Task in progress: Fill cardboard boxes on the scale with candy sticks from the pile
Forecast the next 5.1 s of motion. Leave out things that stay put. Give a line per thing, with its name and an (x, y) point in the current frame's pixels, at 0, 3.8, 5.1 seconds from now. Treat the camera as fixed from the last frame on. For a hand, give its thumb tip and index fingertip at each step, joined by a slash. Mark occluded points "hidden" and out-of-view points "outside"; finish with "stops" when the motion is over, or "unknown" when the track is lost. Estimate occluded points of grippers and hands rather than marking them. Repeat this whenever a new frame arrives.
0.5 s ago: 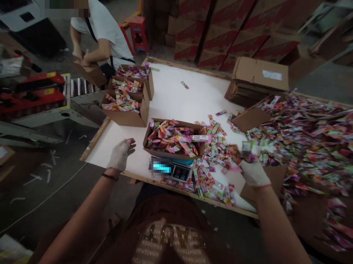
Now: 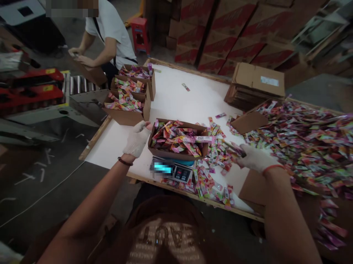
small bunch of green candy sticks: hidden (228, 163) (236, 138)
left hand: (154, 124)/(151, 125) (114, 118)/(105, 126) (141, 146)/(141, 146)
right hand: (231, 156)/(235, 152) (227, 167)/(224, 164) (230, 143)/(226, 138)

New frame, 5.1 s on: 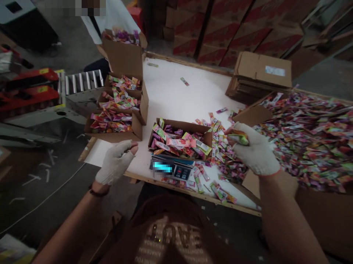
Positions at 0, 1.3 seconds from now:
right hand: (231, 143)/(227, 137) (227, 130)/(222, 133)

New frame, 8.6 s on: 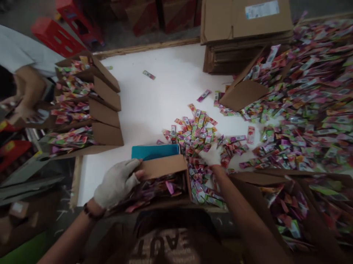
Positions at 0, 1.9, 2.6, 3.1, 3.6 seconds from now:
open cardboard box of candy: (157, 183) (149, 188) (147, 182) stops
handful of candy sticks: hidden hidden hidden (188, 183) (184, 174)
left hand: (142, 169)/(143, 165) (112, 190)/(116, 185) (82, 197)/(91, 187) (87, 222)/(92, 212) (103, 196)/(102, 182)
right hand: (194, 151)/(210, 142) (162, 182)/(151, 165) unknown

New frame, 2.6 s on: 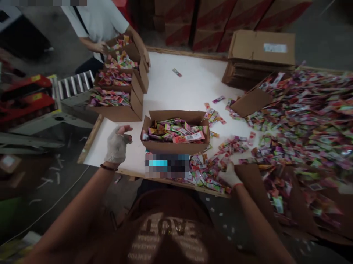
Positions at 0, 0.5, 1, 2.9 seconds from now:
handful of candy sticks: hidden (191, 165) (214, 118) hidden
left hand: (126, 127)/(128, 128) (122, 150)/(121, 149) (148, 126)/(145, 120) (126, 139)/(129, 136)

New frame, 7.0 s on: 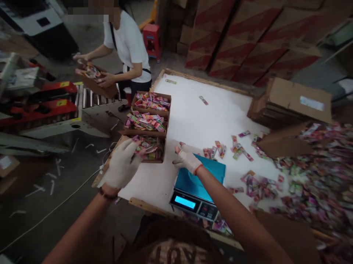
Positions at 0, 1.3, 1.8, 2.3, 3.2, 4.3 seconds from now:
open cardboard box of candy: (284, 236) outside (244, 193) (227, 185) stops
handful of candy sticks: hidden hidden hidden (247, 219) (268, 197) hidden
left hand: (145, 149)/(144, 143) (296, 222)/(284, 226) unknown
right hand: (172, 145)/(177, 142) outside (234, 209)/(222, 205) (238, 217)/(243, 202) (275, 209)/(266, 198) unknown

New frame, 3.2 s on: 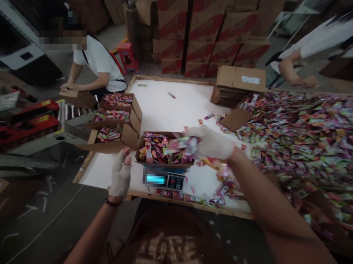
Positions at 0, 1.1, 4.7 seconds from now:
left hand: (130, 155)/(129, 150) (131, 189)/(129, 190) (132, 187)/(133, 187)

